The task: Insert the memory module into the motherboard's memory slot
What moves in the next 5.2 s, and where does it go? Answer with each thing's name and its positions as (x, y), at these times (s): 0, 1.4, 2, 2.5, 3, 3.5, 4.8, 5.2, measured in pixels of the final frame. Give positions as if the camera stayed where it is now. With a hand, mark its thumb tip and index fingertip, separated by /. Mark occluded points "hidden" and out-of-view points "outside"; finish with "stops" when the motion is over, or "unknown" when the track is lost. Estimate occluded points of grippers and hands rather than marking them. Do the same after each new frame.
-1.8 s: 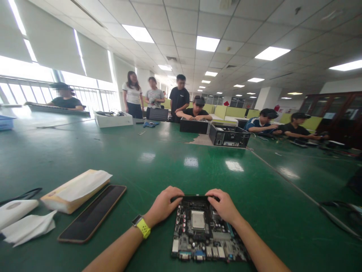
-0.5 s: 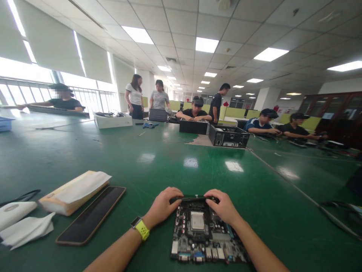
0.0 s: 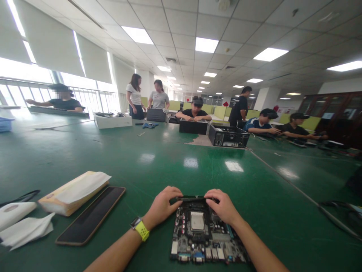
black motherboard: (207, 235) (207, 235) (207, 235) (209, 231) (212, 225) (250, 192) (212, 219) (208, 231)
left hand: (184, 200)/(187, 198) (184, 201)/(187, 199) (185, 203)/(188, 192) (178, 187)/(182, 185) (178, 188)/(181, 187) (178, 190)/(180, 189) (183, 195)/(185, 190) (185, 200)/(188, 190)
right hand: (209, 199)/(206, 199) (209, 200)/(206, 199) (210, 197)/(207, 195) (179, 269)/(169, 249) (180, 253)/(180, 250) (231, 189)/(230, 188) (182, 245)/(179, 234) (180, 266)/(172, 241)

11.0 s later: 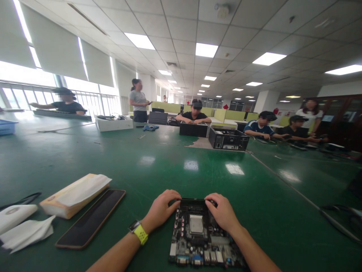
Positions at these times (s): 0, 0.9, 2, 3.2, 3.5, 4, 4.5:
black motherboard: (206, 238) (206, 238) (211, 228) (228, 212) (211, 233) (209, 238) (209, 238)
left hand: (182, 200)/(185, 200) (182, 200)/(184, 201) (182, 198)/(184, 196) (183, 199)/(185, 196) (186, 207)/(189, 197) (184, 204)/(188, 204) (183, 203)/(186, 205)
right hand: (209, 200)/(206, 201) (209, 201)/(206, 199) (175, 261)/(176, 254) (202, 214)/(202, 220) (184, 266)/(177, 250) (208, 206)/(203, 202) (211, 203)/(207, 205)

